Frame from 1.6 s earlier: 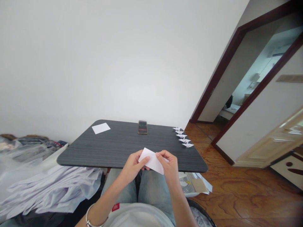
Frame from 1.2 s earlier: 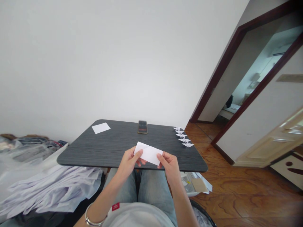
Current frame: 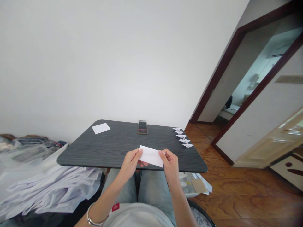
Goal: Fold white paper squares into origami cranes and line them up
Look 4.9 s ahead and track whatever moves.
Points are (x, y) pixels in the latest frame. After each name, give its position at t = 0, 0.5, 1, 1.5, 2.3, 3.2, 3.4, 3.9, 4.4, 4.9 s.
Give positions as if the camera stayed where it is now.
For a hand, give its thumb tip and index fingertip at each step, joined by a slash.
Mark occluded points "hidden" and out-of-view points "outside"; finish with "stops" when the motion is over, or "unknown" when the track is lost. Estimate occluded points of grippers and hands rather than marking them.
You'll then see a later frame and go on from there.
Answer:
white paper square: (151, 156) (148, 166) (151, 162) (148, 166) (147, 164) (146, 155) (148, 156) (151, 154) (151, 155) (147, 152)
left hand: (145, 150)/(148, 157) (148, 157)/(147, 162) (142, 154)/(140, 160) (149, 160)/(151, 156) (148, 157)/(147, 161) (143, 151)/(144, 154) (144, 151)/(145, 155) (146, 154)/(146, 149) (149, 154)/(152, 155) (143, 151)/(144, 156)
right hand: (159, 151)/(160, 158) (154, 157)/(157, 165) (158, 154)/(161, 162) (152, 158)/(153, 165) (153, 156)/(154, 162) (157, 156)/(153, 155) (153, 159)/(152, 159) (152, 156)/(151, 159) (153, 157)/(152, 159) (156, 154)/(158, 158)

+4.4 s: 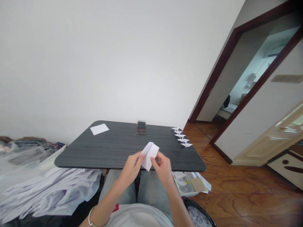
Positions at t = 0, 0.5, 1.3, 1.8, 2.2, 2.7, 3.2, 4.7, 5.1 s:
white paper square: (149, 156) (145, 153) (144, 163) (144, 164) (144, 166) (145, 163) (147, 162) (148, 169) (150, 166)
left hand: (146, 155)/(150, 156) (140, 152)/(142, 157) (137, 156)/(140, 157) (135, 154)/(139, 153) (144, 168)/(143, 165) (143, 165)/(145, 163) (145, 165)/(147, 162) (147, 168)/(148, 170) (148, 165)/(148, 160)
right hand: (151, 157)/(150, 160) (153, 154)/(155, 158) (157, 159)/(153, 160) (160, 164)/(153, 169) (158, 167)/(149, 174) (156, 162)/(153, 158) (156, 165)/(154, 162) (156, 169)/(155, 168) (156, 160)/(155, 158)

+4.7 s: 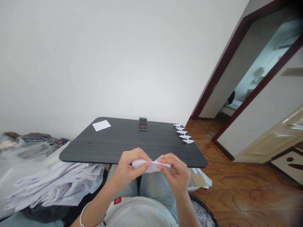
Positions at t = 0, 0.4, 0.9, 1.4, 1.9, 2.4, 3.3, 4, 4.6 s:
left hand: (150, 163)/(151, 165) (151, 161)/(151, 155) (150, 158)/(151, 160) (150, 158)/(152, 155) (151, 157)/(150, 159) (149, 154)/(149, 158) (152, 156)/(149, 160) (150, 154)/(147, 158) (151, 153)/(148, 159)
right hand: (159, 165)/(158, 163) (158, 155)/(157, 154) (159, 153)/(157, 154) (156, 155)/(155, 156) (155, 156)/(155, 155) (163, 150)/(160, 156) (160, 152)/(162, 149) (157, 154)/(156, 155) (156, 154)/(157, 159)

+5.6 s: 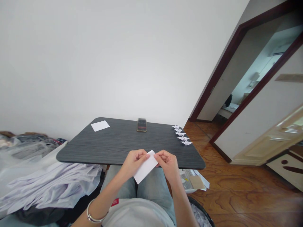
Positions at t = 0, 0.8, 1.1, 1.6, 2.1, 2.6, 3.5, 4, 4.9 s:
white paper square: (146, 166) (151, 163) (152, 163) (153, 160) (150, 162) (150, 166) (146, 163) (146, 166) (153, 159)
left hand: (151, 155)/(147, 162) (148, 158)/(144, 165) (147, 157)/(140, 165) (144, 155)/(140, 162) (149, 156)/(148, 158) (149, 159)/(150, 164) (146, 157)/(145, 162) (149, 157)/(150, 161) (136, 151)/(139, 150)
right hand: (154, 155)/(155, 159) (158, 152)/(160, 158) (160, 151)/(162, 158) (161, 150)/(164, 157) (160, 152)/(163, 159) (151, 158)/(151, 162) (161, 154)/(160, 156) (152, 157)/(152, 162) (162, 152)/(163, 158)

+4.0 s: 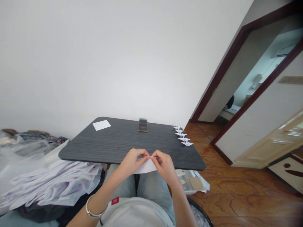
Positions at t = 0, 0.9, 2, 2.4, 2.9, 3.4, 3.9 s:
white paper square: (146, 166) (154, 159) (146, 152) stops
left hand: (150, 157)/(150, 161) (137, 150)/(140, 149) (148, 154)/(146, 151) (147, 152)/(145, 150) (142, 149)/(139, 146) (139, 144)/(142, 147) (139, 146)/(145, 149)
right hand: (152, 157)/(153, 162) (162, 152)/(163, 158) (151, 156)/(148, 152) (152, 154)/(150, 157) (155, 153)/(152, 155) stops

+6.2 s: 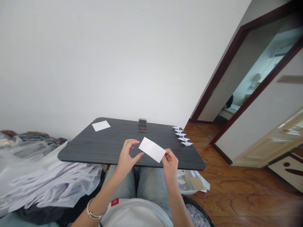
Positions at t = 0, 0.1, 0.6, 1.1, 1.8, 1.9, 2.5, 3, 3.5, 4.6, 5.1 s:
white paper square: (152, 149) (152, 149) (149, 150) (149, 148) (150, 150) (150, 151) (148, 159) (145, 162) (146, 159) (150, 156) (149, 156)
left hand: (143, 153)/(140, 143) (146, 156)/(143, 147) (150, 158)/(144, 149) (145, 152)/(144, 153) (145, 155)/(146, 156) (145, 155)/(146, 156) (147, 153)/(148, 157) (147, 152)/(146, 157) (142, 147)/(145, 153) (149, 157)/(147, 148) (145, 154)/(145, 155)
right hand: (161, 153)/(162, 156) (161, 154)/(162, 157) (158, 156)/(153, 156) (156, 159)/(152, 153) (155, 156)/(152, 156) (155, 156)/(152, 156) (153, 156)/(155, 152) (150, 157)/(149, 161) (147, 160)/(144, 157) (154, 154)/(154, 156) (150, 158)/(151, 156)

